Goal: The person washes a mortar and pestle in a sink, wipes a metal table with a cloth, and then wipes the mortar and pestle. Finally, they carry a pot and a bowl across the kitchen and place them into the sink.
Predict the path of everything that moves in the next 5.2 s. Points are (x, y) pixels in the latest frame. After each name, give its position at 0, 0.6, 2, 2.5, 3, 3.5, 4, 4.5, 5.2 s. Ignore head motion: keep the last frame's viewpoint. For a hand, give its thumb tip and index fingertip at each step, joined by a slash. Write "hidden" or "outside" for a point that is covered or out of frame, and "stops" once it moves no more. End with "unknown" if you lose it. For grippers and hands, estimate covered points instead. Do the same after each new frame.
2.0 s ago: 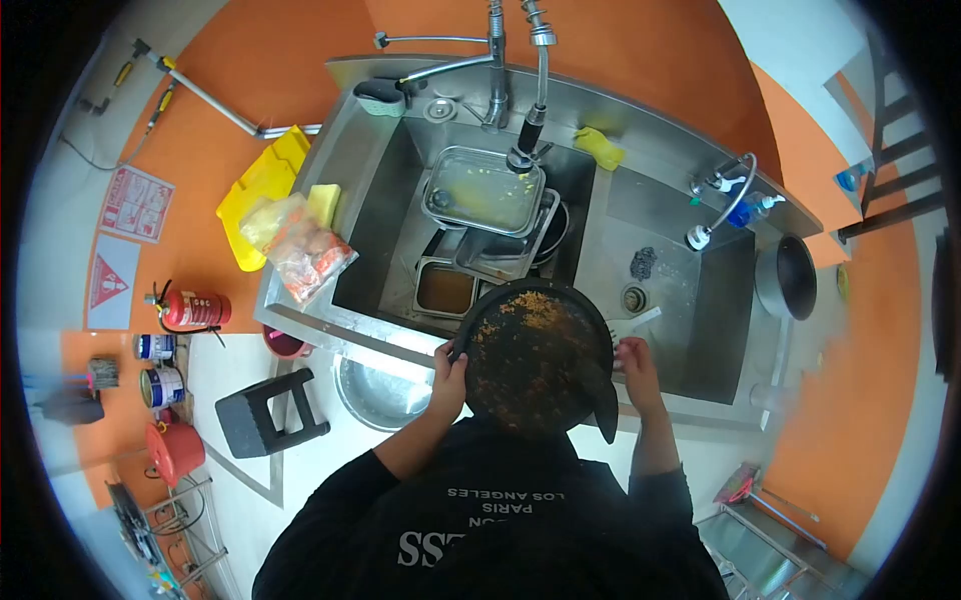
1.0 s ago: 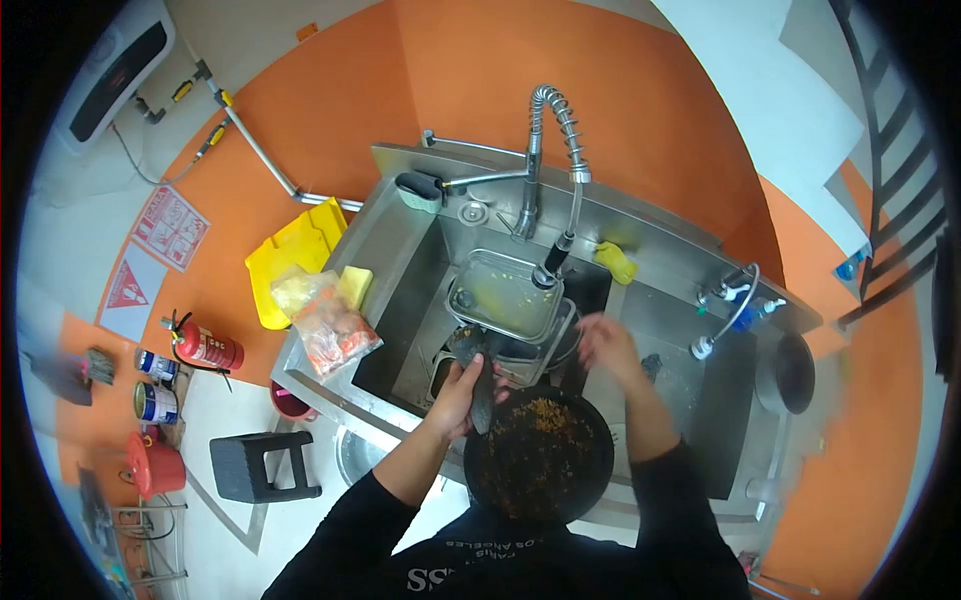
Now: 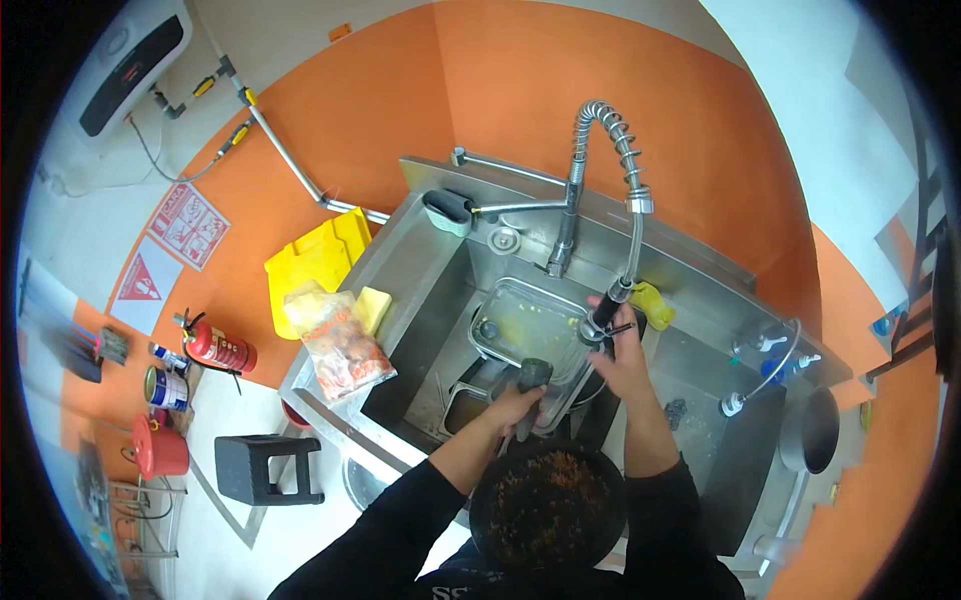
black detachable pan handle: (530, 393) (515, 388) (488, 396) (481, 404) (444, 416) (465, 437) (466, 434) (446, 414) (451, 394)
yellow scrub sponge: (652, 304) (652, 304) (646, 298) (554, 383) (443, 390) (484, 402) (522, 413) (479, 423) (477, 427)
black and chrome faucet spray head: (605, 312) (572, 311) (600, 313) stops
left hand: (545, 383)/(536, 384) (532, 381)/(513, 363) (505, 390)/(502, 394) (490, 417)/(479, 392) (471, 430)/(460, 413) (446, 464)/(435, 418) (454, 447)/(429, 422) (454, 432)/(428, 410) (459, 442)/(434, 420)
right hand: (600, 331)/(607, 296) (556, 315)/(564, 304) (639, 319)/(647, 290) (552, 392)/(556, 381) (437, 374)/(459, 360) (451, 386)/(455, 393) (463, 383)/(468, 395) (453, 374)/(452, 376) (452, 369)/(451, 376)

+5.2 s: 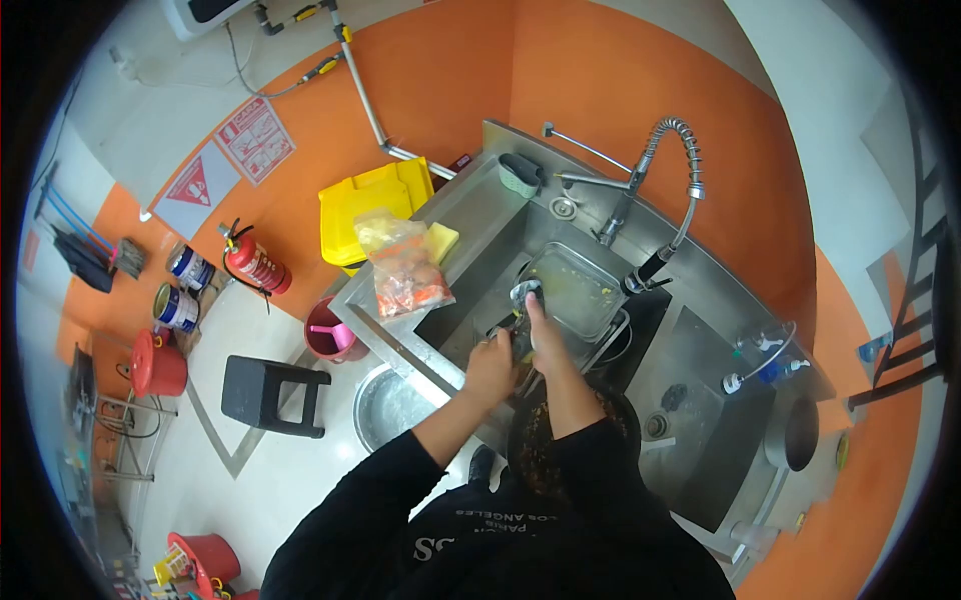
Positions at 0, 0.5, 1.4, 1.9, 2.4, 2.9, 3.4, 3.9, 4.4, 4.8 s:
black detachable pan handle: (521, 315) (491, 321) (503, 322) (541, 331) (601, 353) (581, 331) (584, 331) (584, 313) (605, 317) (587, 331)
yellow scrub sponge: (529, 354) (509, 312) (503, 375) (550, 348) (676, 302) (677, 292) stops
left hand: (520, 358)/(503, 334) (498, 302)/(502, 305) (515, 292)/(487, 285) (538, 295)/(518, 291) (598, 310)/(601, 319) (602, 307)/(598, 320) (599, 335)/(583, 336) (591, 322)/(585, 302) (599, 300)/(587, 309) (583, 332)/(596, 307)
right hand: (529, 291)/(519, 302) (514, 316)/(517, 311) (527, 335)/(507, 355) (548, 345)/(548, 347) (681, 296)/(690, 295) (613, 304)/(609, 302) (601, 307)/(601, 304) (604, 295)/(608, 294) (626, 304)/(617, 304) (604, 305)/(594, 311)

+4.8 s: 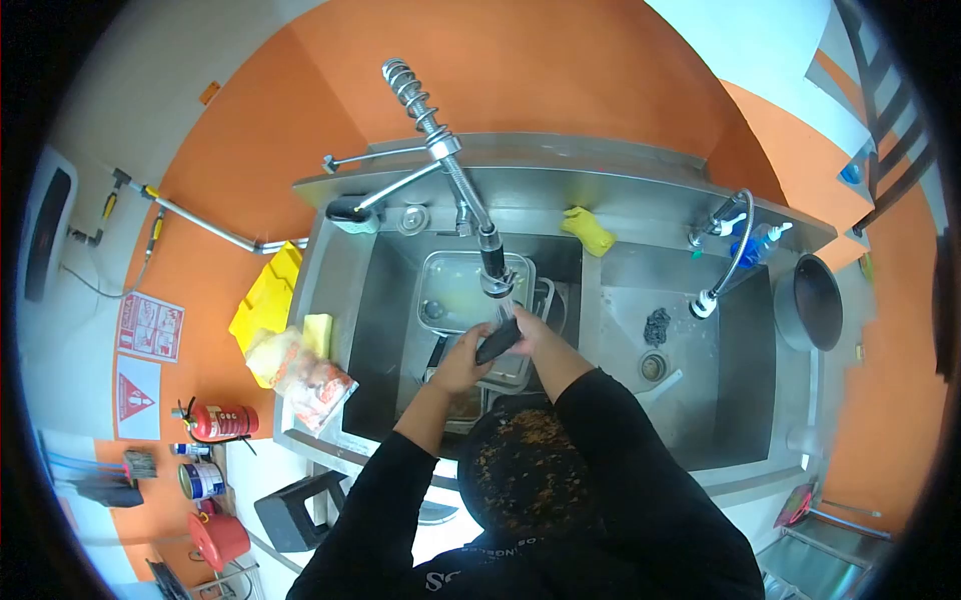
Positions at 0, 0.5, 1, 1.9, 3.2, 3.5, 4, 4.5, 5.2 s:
round black frying pan: (530, 468) (530, 468) (530, 468) (534, 467) (490, 332) (517, 322) (540, 333) (501, 357) (447, 343)
black detachable pan handle: (499, 340) (652, 362) (778, 439) (780, 453) stops
left hand: (489, 350)/(484, 317) (427, 399)/(408, 368) (420, 428)/(403, 396) (484, 499)/(475, 494) (433, 325)/(449, 337) (454, 320)/(485, 326) (495, 312)/(519, 330) (449, 345)/(460, 358) (418, 386)/(405, 373)
right hand: (508, 296)/(501, 308) (662, 339)/(652, 335) (771, 454)/(796, 435) (593, 425)/(588, 417) (524, 324)/(547, 311) (541, 328)/(572, 311) (573, 342)/(604, 325) (558, 339)/(569, 327) (504, 347)/(494, 347)

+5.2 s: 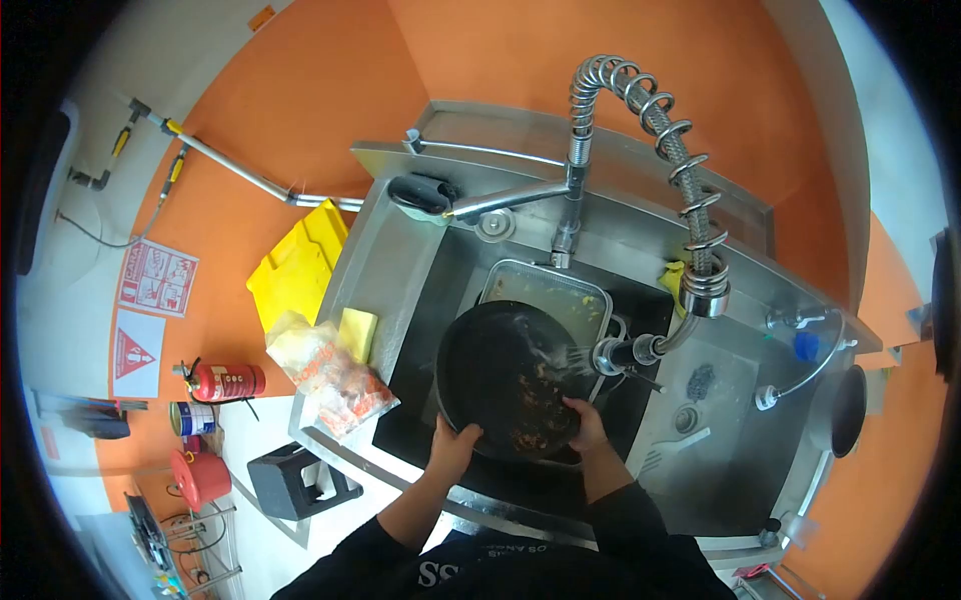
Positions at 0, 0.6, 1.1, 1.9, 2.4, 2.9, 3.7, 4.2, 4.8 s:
round black frying pan: (512, 379) (563, 383) (520, 397) (496, 429) (478, 458) (483, 461) (478, 475) (478, 480) (474, 481)
yellow scrub sponge: (673, 279) (673, 279) (673, 279) (524, 442) (491, 505) (478, 462) (439, 433) (535, 449) (579, 370)
left hand: (475, 425)/(458, 402) (508, 401)/(515, 398) (489, 412)/(472, 403) (465, 445)/(438, 436) (445, 479)/(426, 464) (457, 490)/(427, 470) (450, 504)/(435, 489) (454, 512)/(449, 508) (451, 522)/(446, 511)
right hand: (569, 392)/(558, 389) (628, 368)/(622, 357) (651, 316)/(673, 291) (535, 447)/(531, 437) (515, 509)/(501, 501) (492, 468)/(492, 464) (453, 440)/(443, 432) (544, 447)/(541, 441) (593, 336)/(575, 332)

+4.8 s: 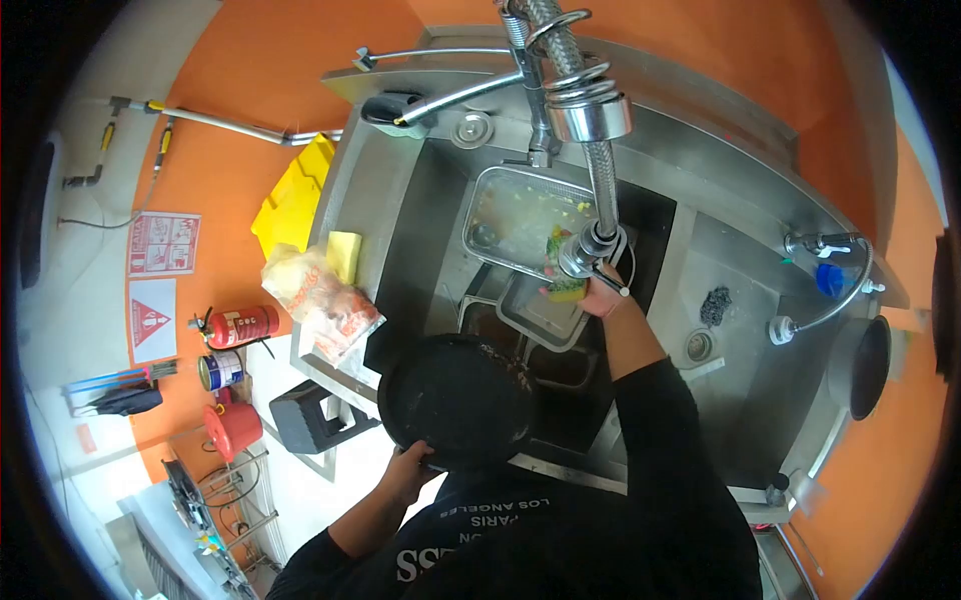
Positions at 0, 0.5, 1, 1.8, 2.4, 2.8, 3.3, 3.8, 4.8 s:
yellow scrub sponge: (565, 279) (565, 275) (559, 286) (559, 281) (660, 156) (658, 188) stops
black and chrome faucet spray head: (587, 249) (587, 249) (587, 249) (587, 249) (587, 249) (556, 256) (510, 350) (508, 354) (539, 373)
right hand: (581, 242)/(560, 237) (607, 245)/(585, 229) (571, 262)/(559, 269) (563, 253)/(558, 247) (651, 167)/(649, 148) (553, 295)/(543, 244) (470, 373)/(478, 333) (464, 367)/(475, 348) (476, 381)/(490, 352)

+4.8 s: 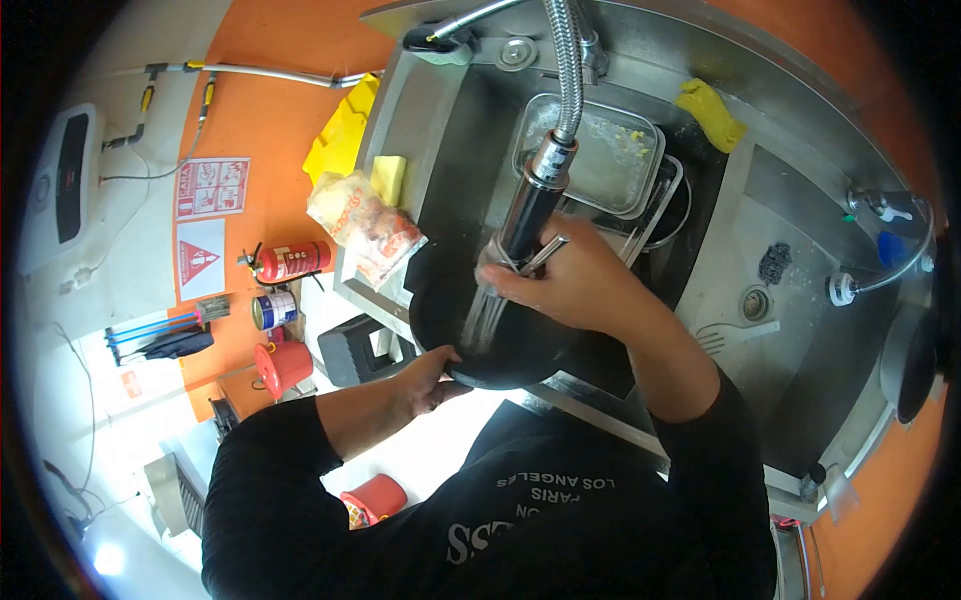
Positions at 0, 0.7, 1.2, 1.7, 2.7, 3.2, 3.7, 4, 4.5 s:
round black frying pan: (494, 322) (494, 326) (493, 326) (492, 322) (488, 326) (490, 340) (584, 431) (627, 456) (628, 453)
black and chrome faucet spray head: (529, 217) (551, 221) (514, 179) (538, 155) (575, 121) (628, 167) stops
left hand: (461, 353)/(464, 355) (459, 352)/(464, 354) (459, 356)/(463, 359) (458, 358)/(465, 363) (455, 367)/(460, 365) (452, 396)/(455, 379) (514, 470)/(520, 436) (562, 476)/(575, 448) (572, 473)/(577, 443)
right hand: (493, 278)/(514, 251) (527, 283)/(544, 258) (498, 213)/(513, 208) (551, 222)/(570, 210) (635, 104)/(620, 113) (540, 295)/(543, 280) (659, 425)/(678, 392) (690, 466)/(703, 441) (693, 463)/(707, 445)

